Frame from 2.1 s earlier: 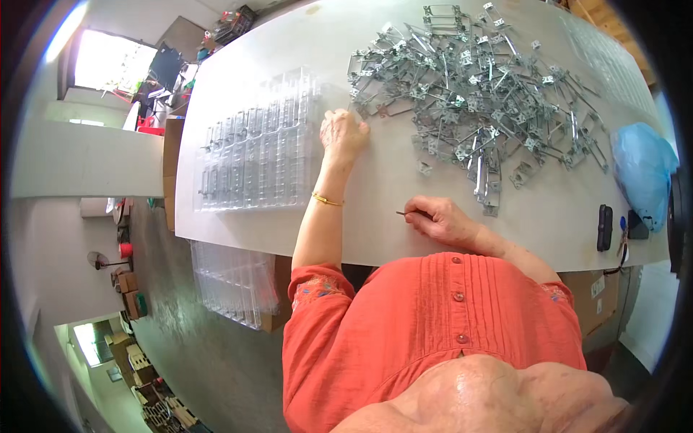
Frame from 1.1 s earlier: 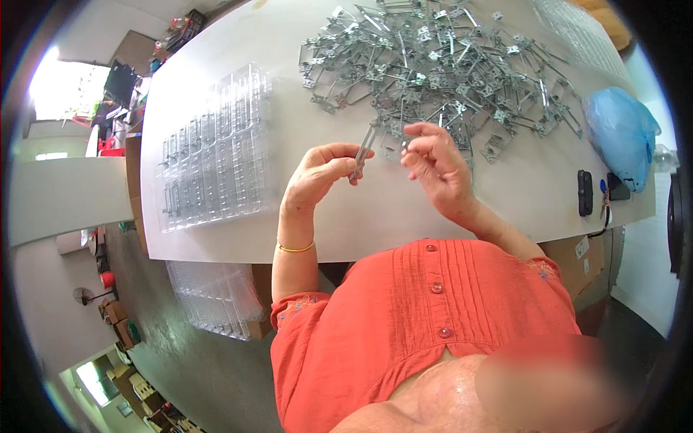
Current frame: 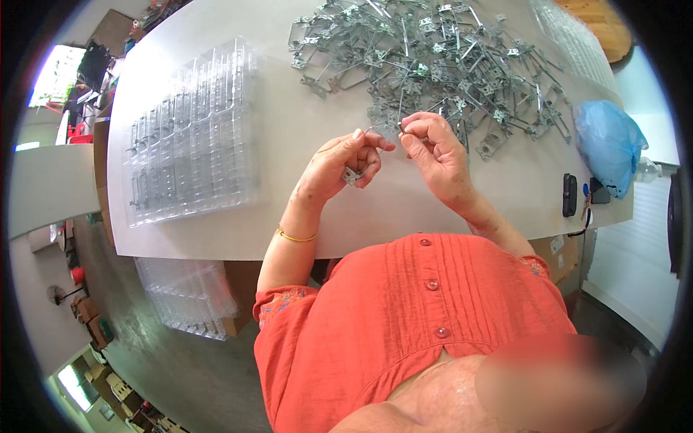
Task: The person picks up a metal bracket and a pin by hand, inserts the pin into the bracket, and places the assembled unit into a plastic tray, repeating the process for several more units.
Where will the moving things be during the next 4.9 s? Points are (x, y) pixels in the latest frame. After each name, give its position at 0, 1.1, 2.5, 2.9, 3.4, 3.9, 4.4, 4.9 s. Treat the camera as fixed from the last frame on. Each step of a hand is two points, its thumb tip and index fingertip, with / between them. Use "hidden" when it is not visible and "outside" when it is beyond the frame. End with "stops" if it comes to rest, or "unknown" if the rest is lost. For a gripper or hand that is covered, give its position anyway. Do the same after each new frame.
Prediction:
metal bracket: (368, 152) (376, 141) (372, 142) (374, 140) (376, 142) (386, 155) (376, 144) (382, 145)
thin dark metal pin: (401, 128) (389, 136) (389, 136) (391, 138) (392, 139) (396, 152) (410, 132) (392, 146)
left hand: (359, 127)/(389, 149) (373, 142)/(376, 138) (360, 133)/(380, 143) (364, 140)/(378, 139) (370, 145)/(373, 143) (383, 158)/(384, 153) (370, 143)/(384, 151) (374, 145)/(380, 149)
right hand: (407, 139)/(406, 135) (398, 145)/(399, 133) (398, 145)/(394, 147) (399, 144)/(396, 145) (401, 142)/(394, 138) (403, 140)/(399, 151) (414, 135)/(412, 138) (397, 150)/(393, 154)

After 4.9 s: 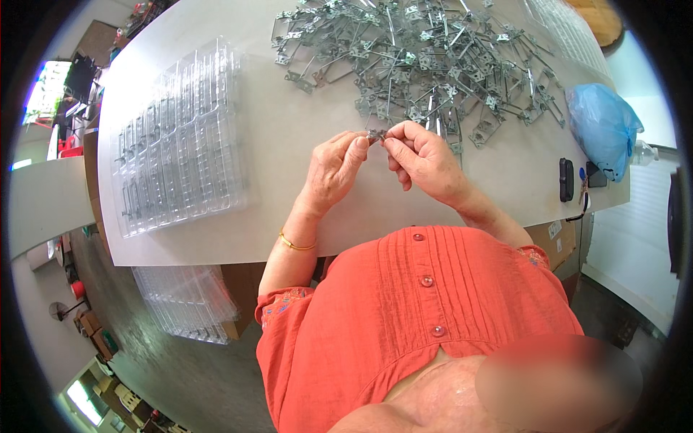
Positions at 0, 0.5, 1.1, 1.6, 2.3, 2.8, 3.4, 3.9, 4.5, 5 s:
metal bracket: (372, 137) (370, 136) (380, 133) (360, 146) (366, 139) (371, 148) (384, 161) (353, 153) (372, 147) (383, 174)
thin dark metal pin: (383, 137) (390, 135) (406, 127) (400, 129) (383, 140) (381, 137) (420, 127) (383, 141) stops
left hand: (364, 138)/(371, 142) (363, 136)/(364, 141) (372, 165)/(374, 113) (357, 138)/(369, 119) (366, 142)/(377, 144) (382, 161)/(377, 149) (389, 168)/(388, 161) (351, 139)/(372, 145) (373, 157)/(381, 154) (388, 181)/(391, 177)
right hand: (388, 142)/(384, 146) (399, 141)/(398, 140) (415, 124)/(407, 129) (407, 135)/(401, 138) (395, 148)/(392, 149) (392, 149)/(384, 145) (413, 130)/(416, 135) (392, 150)/(390, 153) (393, 146)/(388, 147) (402, 136)/(402, 144)

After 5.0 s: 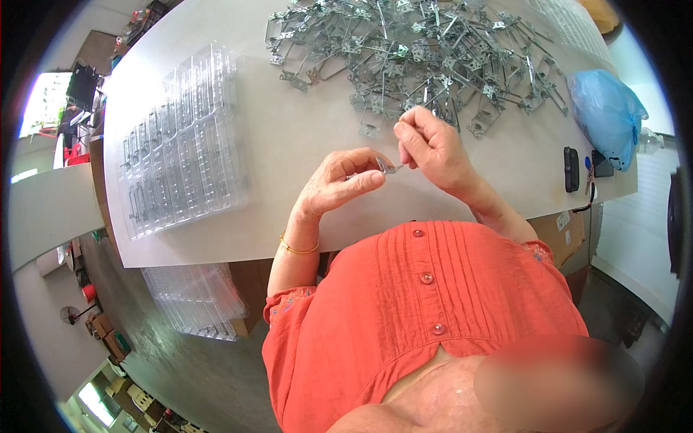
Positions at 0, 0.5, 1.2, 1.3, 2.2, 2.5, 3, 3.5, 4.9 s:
metal bracket: (380, 168) (364, 140) (364, 144) (363, 148) (349, 151) (341, 151) (329, 161) (316, 153) (181, 186)
thin dark metal pin: (378, 139) (377, 142) (382, 154) (389, 145) (375, 156) (367, 165) stops
left hand: (384, 174)/(389, 171) (356, 141)/(371, 145) (370, 158)/(365, 133) (366, 163)/(364, 133) (360, 169)/(354, 156) (339, 169)/(341, 165) (327, 184)/(328, 173) (312, 183)/(317, 172) (182, 195)/(186, 190)
right hand: (397, 130)/(398, 137) (384, 149)/(381, 154) (390, 157)/(388, 165) (394, 155)/(391, 161) (381, 163)/(376, 162) (375, 171)/(369, 170) (376, 178)/(374, 179) stops

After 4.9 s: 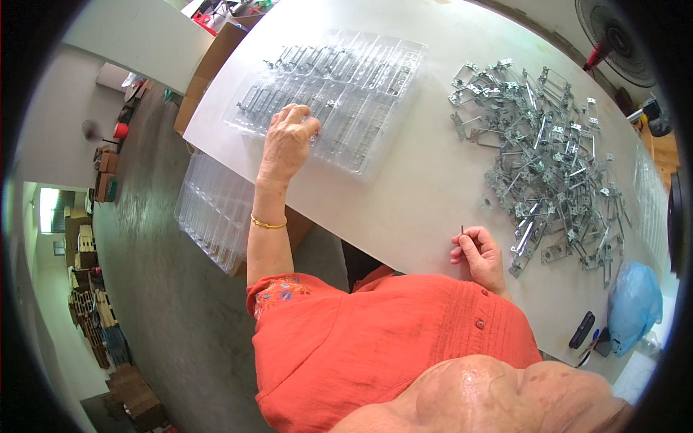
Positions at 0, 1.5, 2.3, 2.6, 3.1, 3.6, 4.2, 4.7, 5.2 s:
thin dark metal pin: (462, 231) (425, 256) (421, 262) (421, 263) (435, 251) (527, 198) (522, 189) (515, 198) (507, 196)
metal bracket: hidden hidden (517, 204) (521, 206) (489, 180) (494, 188) (494, 193) (489, 203) (483, 195)
left hand: (307, 128)/(313, 128) (462, 199)/(468, 196) (513, 196)/(522, 197) (514, 197)/(521, 202) (475, 178)/(479, 173) (470, 182)/(474, 179) (465, 184)/(483, 183) (481, 186)/(476, 202) (478, 186)/(473, 200)
right hand: (463, 237)/(460, 237) (431, 263)/(434, 258) (426, 271)/(430, 264) (427, 271)/(430, 264) (438, 261)/(439, 256) (521, 211)/(522, 204) (518, 199)/(519, 195) (508, 209)/(510, 204) (507, 209)/(510, 207)

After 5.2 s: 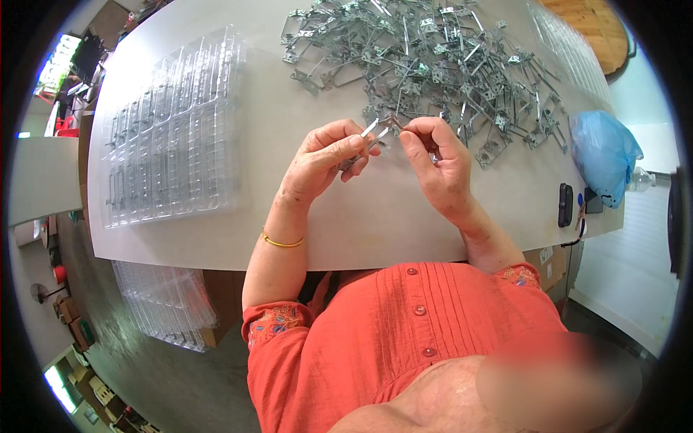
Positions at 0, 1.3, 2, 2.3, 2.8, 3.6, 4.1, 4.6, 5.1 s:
metal bracket: (368, 140) (389, 159) (365, 136) (375, 139) (388, 156) (357, 140) (364, 135) (365, 147) (358, 132)
left hand: (355, 134)/(359, 151) (382, 171)/(375, 172) (351, 131)/(358, 147) (363, 143)/(367, 155) (375, 167)/(370, 175) (350, 131)/(355, 146) (355, 138)/(357, 151) (357, 130)/(366, 133) (348, 146)/(364, 110)
right hand: (406, 137)/(408, 133) (414, 129)/(411, 126) (403, 132)/(397, 131) (410, 125)/(395, 125) (411, 128)/(404, 140) (396, 139)/(392, 142) (395, 142)/(392, 145) (398, 142)/(396, 135) (402, 134)/(394, 133)

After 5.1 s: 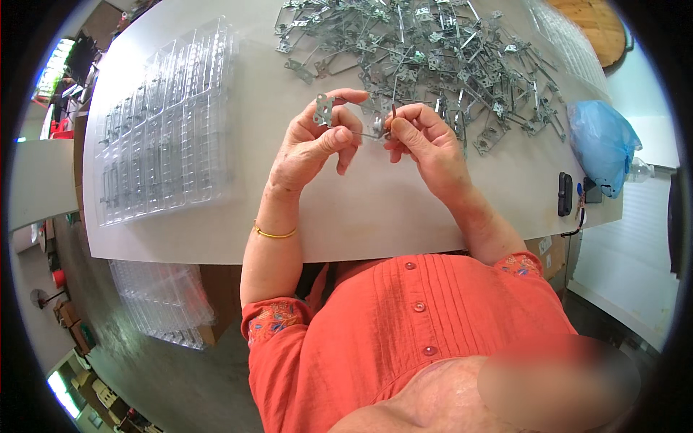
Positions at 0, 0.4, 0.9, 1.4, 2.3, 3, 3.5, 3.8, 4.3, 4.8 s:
thin dark metal pin: (393, 113) (386, 117) (378, 125) (378, 125) (411, 113) (377, 124) (380, 132) (378, 128) (392, 119) (375, 129)
metal bracket: (353, 119) (346, 134) (359, 125) (365, 131) (368, 136) (347, 135) (364, 134) (377, 146) (347, 139) (359, 126)
left hand: (343, 132)/(360, 97) (342, 125)/(369, 112) (358, 128)/(370, 120) (372, 140)/(371, 127) (374, 143)/(380, 139) (354, 123)/(367, 126) (371, 145)/(375, 138) (380, 157)/(375, 145) (357, 124)/(365, 132) (360, 126)/(362, 127)
right hand: (398, 121)/(390, 120) (394, 131)/(391, 126) (387, 139)/(384, 133) (389, 136)/(383, 118) (408, 122)/(407, 127) (385, 136)/(383, 134) (394, 122)/(378, 127) (391, 126)/(383, 140) (400, 120)/(396, 126) (383, 140)/(379, 142)

